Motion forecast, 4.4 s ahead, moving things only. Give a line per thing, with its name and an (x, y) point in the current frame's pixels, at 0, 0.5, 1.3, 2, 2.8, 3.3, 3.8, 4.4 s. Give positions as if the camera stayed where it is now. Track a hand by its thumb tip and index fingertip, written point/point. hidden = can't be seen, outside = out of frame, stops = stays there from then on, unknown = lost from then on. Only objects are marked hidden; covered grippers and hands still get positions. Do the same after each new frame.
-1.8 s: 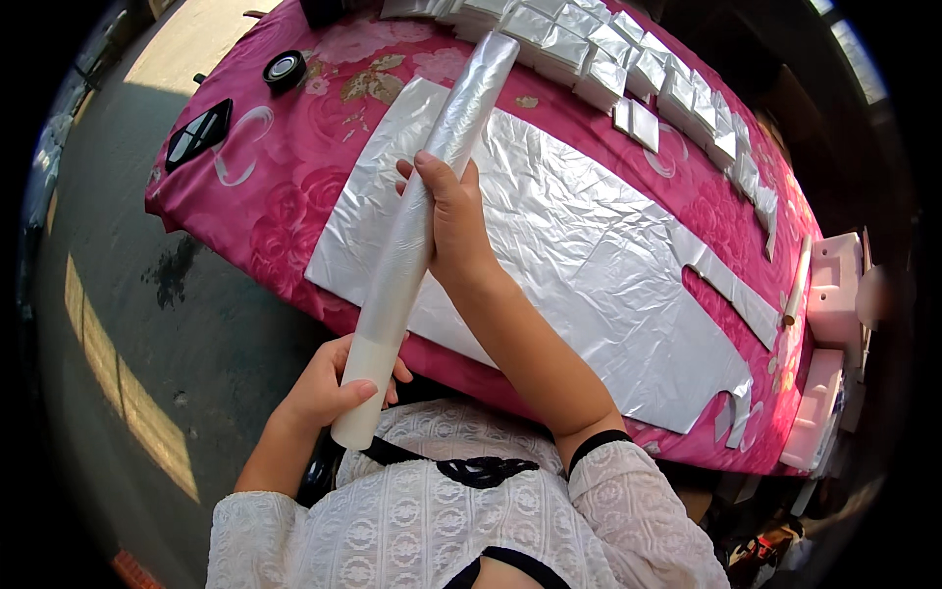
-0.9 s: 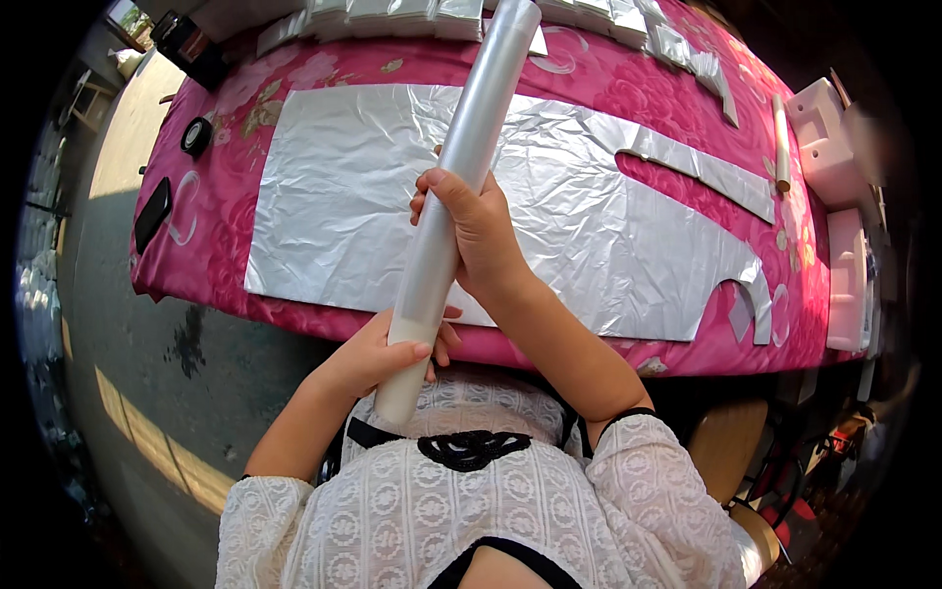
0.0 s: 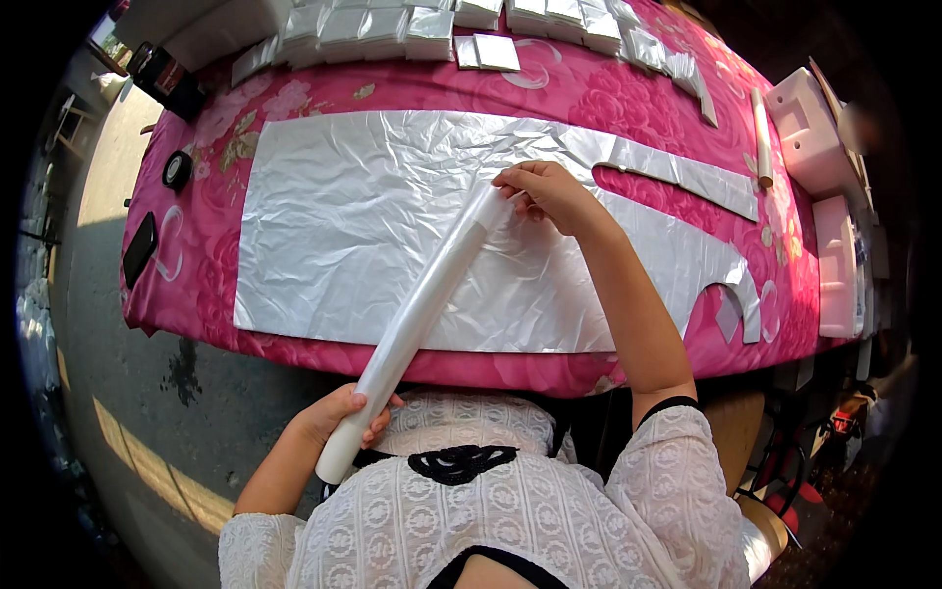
long white tube: (419, 312) (419, 329) (477, 292) (478, 279) (508, 292) (488, 145) stops
thin white plastic apron: (439, 283) (458, 284) (491, 247) (490, 241) (478, 253) (480, 254) (482, 258) (483, 280)
left hand: (359, 397)/(399, 404) (362, 411)/(394, 409) (443, 302)/(458, 264) (476, 405)/(482, 334) (475, 382)/(496, 346) (469, 385)/(499, 359) (450, 387)/(472, 376) (459, 320)/(477, 283)
right hand: (502, 175)/(497, 185) (531, 183)/(533, 196) (532, 153)/(535, 162) (515, 253)/(518, 213) (546, 304)/(523, 273) (521, 152)/(502, 118) (511, 322)/(476, 290) (511, 301)/(494, 284)

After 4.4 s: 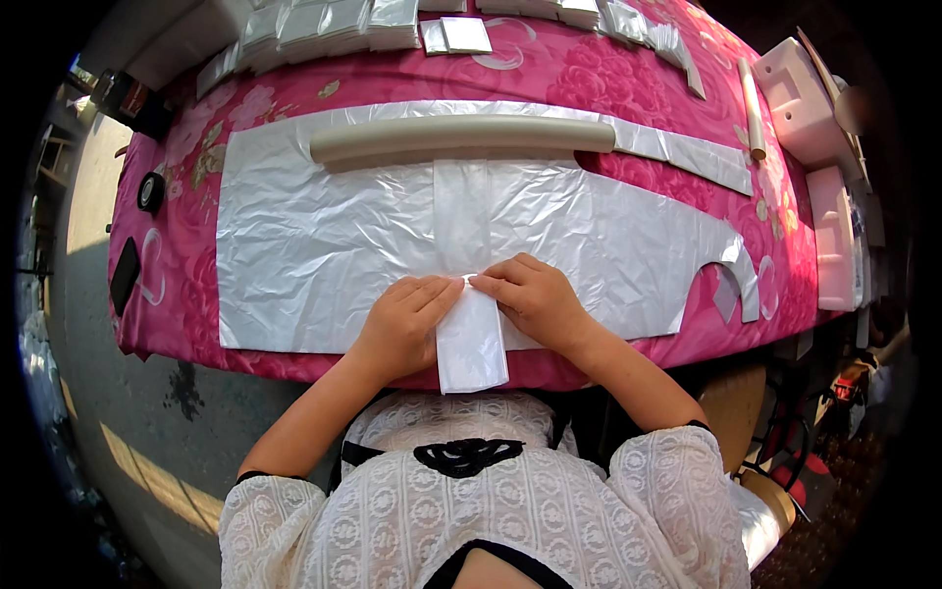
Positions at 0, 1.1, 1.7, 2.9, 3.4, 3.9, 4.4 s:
thin white plastic apron: (467, 277) (463, 241) (464, 290) (468, 250) (454, 272) (385, 410) (432, 165)
left hand: (445, 320)/(460, 281) (451, 291)/(456, 260) (452, 354)/(456, 318) (498, 292)/(460, 213) (475, 296)/(420, 215) (388, 392)/(403, 393) (387, 352)/(383, 327)
right hand: (497, 296)/(478, 280) (485, 264)/(467, 223) (495, 312)/(476, 296) (482, 246)/(488, 268) (478, 270)/(487, 229) (360, 415)/(344, 352) (455, 158)/(453, 161)

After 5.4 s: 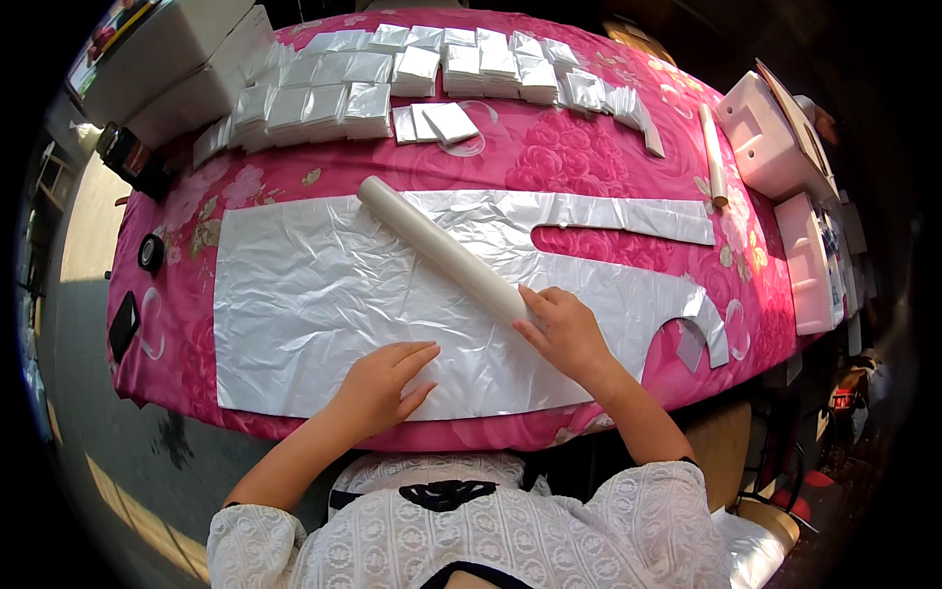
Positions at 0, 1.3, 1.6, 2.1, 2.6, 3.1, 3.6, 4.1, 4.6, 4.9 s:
long white tube: (459, 262) (513, 331) (512, 328) (510, 335) (521, 338) stops
thin white plastic apron: (456, 302) (471, 306) (475, 313) (443, 302) (446, 310) (447, 298) (445, 294) (451, 292) (397, 294) (378, 308)
left hand: (430, 389)/(433, 349) (551, 406)/(559, 354) (503, 379)/(507, 372) (290, 334)/(293, 334) (388, 333)/(396, 290) (489, 364)/(491, 314) (492, 364)/(490, 315) (494, 363)/(494, 314) (509, 363)/(508, 313) (509, 364)/(500, 311)
right hand: (521, 325)/(522, 288) (640, 334)/(649, 328) (499, 443)/(500, 418) (500, 446)/(518, 441) (513, 447)/(523, 442) (513, 397)/(534, 418) (569, 187)/(552, 189) (749, 153)/(731, 125) (244, 329)/(243, 291) (316, 419)/(286, 376)

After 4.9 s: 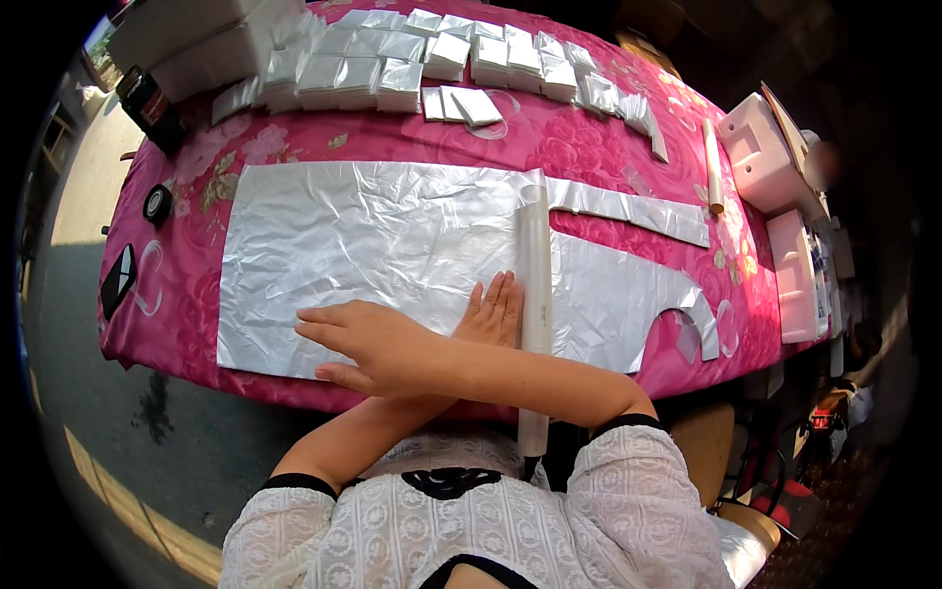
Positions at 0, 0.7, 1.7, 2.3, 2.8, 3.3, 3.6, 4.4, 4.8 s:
long white tube: (536, 309) (436, 307) (258, 285) (332, 261) (412, 293) (394, 348) (389, 355) (405, 429) (445, 318)
thin white plastic apron: (405, 265) (404, 272) (267, 257) (338, 218) (426, 253) (412, 318) (406, 324) (494, 271) (467, 287)
left hand: (518, 339)/(513, 285) (331, 331)/(299, 254) (283, 400)/(248, 380) (345, 408)/(355, 358) (387, 356)/(408, 349) (365, 417)/(377, 419) (361, 423)/(374, 424) (327, 476)/(334, 445) (437, 392)/(455, 345)
right hand: (328, 375)/(300, 328) (366, 412)/(336, 375) (229, 255)/(226, 206) (296, 198)/(316, 175) (400, 251)/(408, 235) (493, 194)/(493, 188) (453, 234)/(458, 243) (555, 186)/(554, 190) (509, 186)/(511, 191)

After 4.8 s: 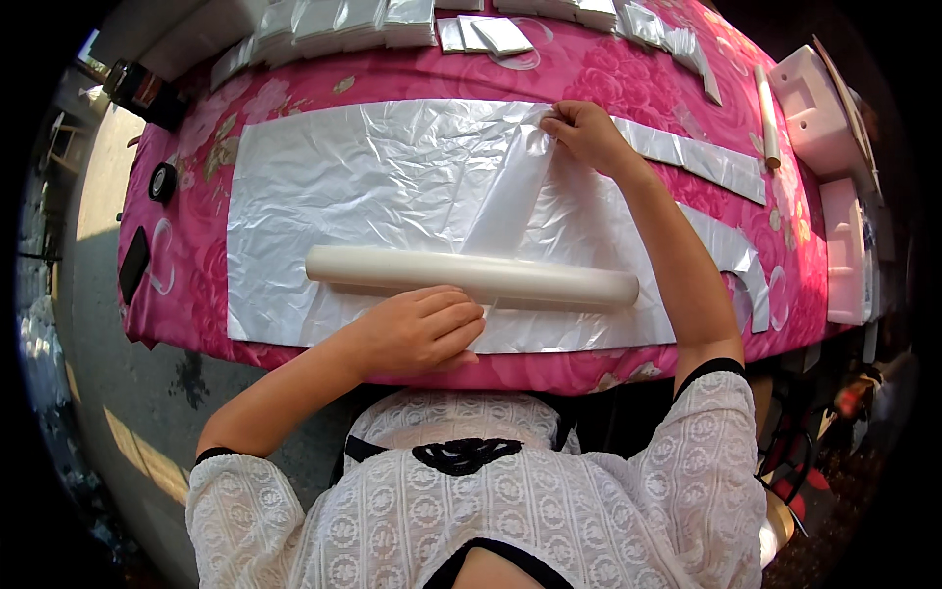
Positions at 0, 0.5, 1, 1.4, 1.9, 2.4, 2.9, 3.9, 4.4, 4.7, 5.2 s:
long white tube: (471, 275) (472, 264) (646, 184) (498, 245) (493, 145) stops
thin white plastic apron: (500, 236) (492, 229) (495, 235) (484, 244) (485, 250) (486, 258) (484, 273) (488, 229) (493, 227) (487, 291) (484, 247)
left hand: (462, 359)/(482, 308) (495, 398)/(503, 326) (498, 408)/(512, 333) (498, 402)/(506, 341) (465, 392)/(486, 366) (462, 388)/(471, 375) (459, 319)/(479, 278) (484, 295)/(482, 234) (462, 281)/(484, 253) (457, 324)/(482, 294) (468, 254)/(432, 206)
right hand: (544, 123)/(546, 129) (522, 203)/(522, 156) (644, 221)/(651, 178) (537, 260)/(514, 220) (534, 189)/(511, 155) (519, 303)/(485, 274) (514, 300)/(496, 282) (511, 263)/(502, 220) (523, 253)/(500, 239) (515, 309)/(501, 299) (508, 243)/(517, 268)

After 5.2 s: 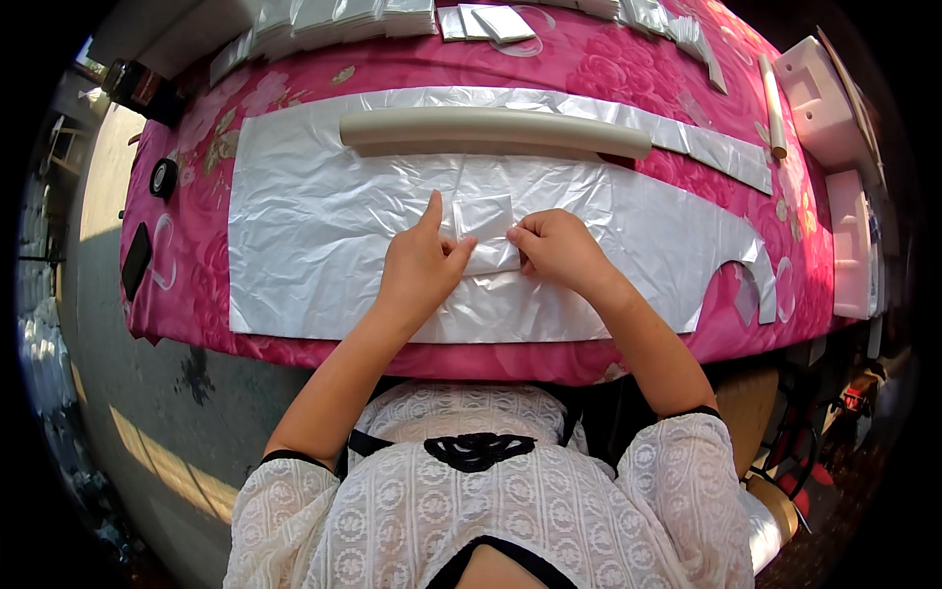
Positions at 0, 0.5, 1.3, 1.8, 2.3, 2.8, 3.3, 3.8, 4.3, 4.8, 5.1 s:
long white tube: (496, 128) (496, 128) (496, 128) (496, 128) (496, 128) (513, 183) (554, 234) (566, 241) (566, 241) (568, 248) (573, 257)
thin white plastic apron: (486, 236) (495, 234) (483, 246) (419, 368) (513, 39) stops
thin white plastic apron: (449, 206) (449, 206) (449, 206) (449, 206) (449, 206) (449, 206) (449, 206) (569, 229) (487, 217) stops
left hand: (470, 242)/(432, 195) (519, 284)/(489, 194) (415, 367)/(432, 367) (412, 380)/(412, 372) (422, 317)/(426, 278) (490, 312)/(485, 242) (568, 323)/(579, 245) (583, 296)/(581, 262) (342, 247)/(347, 243) (341, 233)/(346, 226) (285, 230)/(292, 218)
right hand: (511, 231)/(520, 257) (510, 227)/(521, 254) (425, 278)/(425, 214) (427, 353)/(413, 342) (528, 39)/(537, 41) (564, 256)/(579, 205) (726, 243)/(732, 223) (614, 302)/(626, 292) (626, 289)/(646, 255) (553, 383)/(582, 378) (554, 391)/(563, 389)

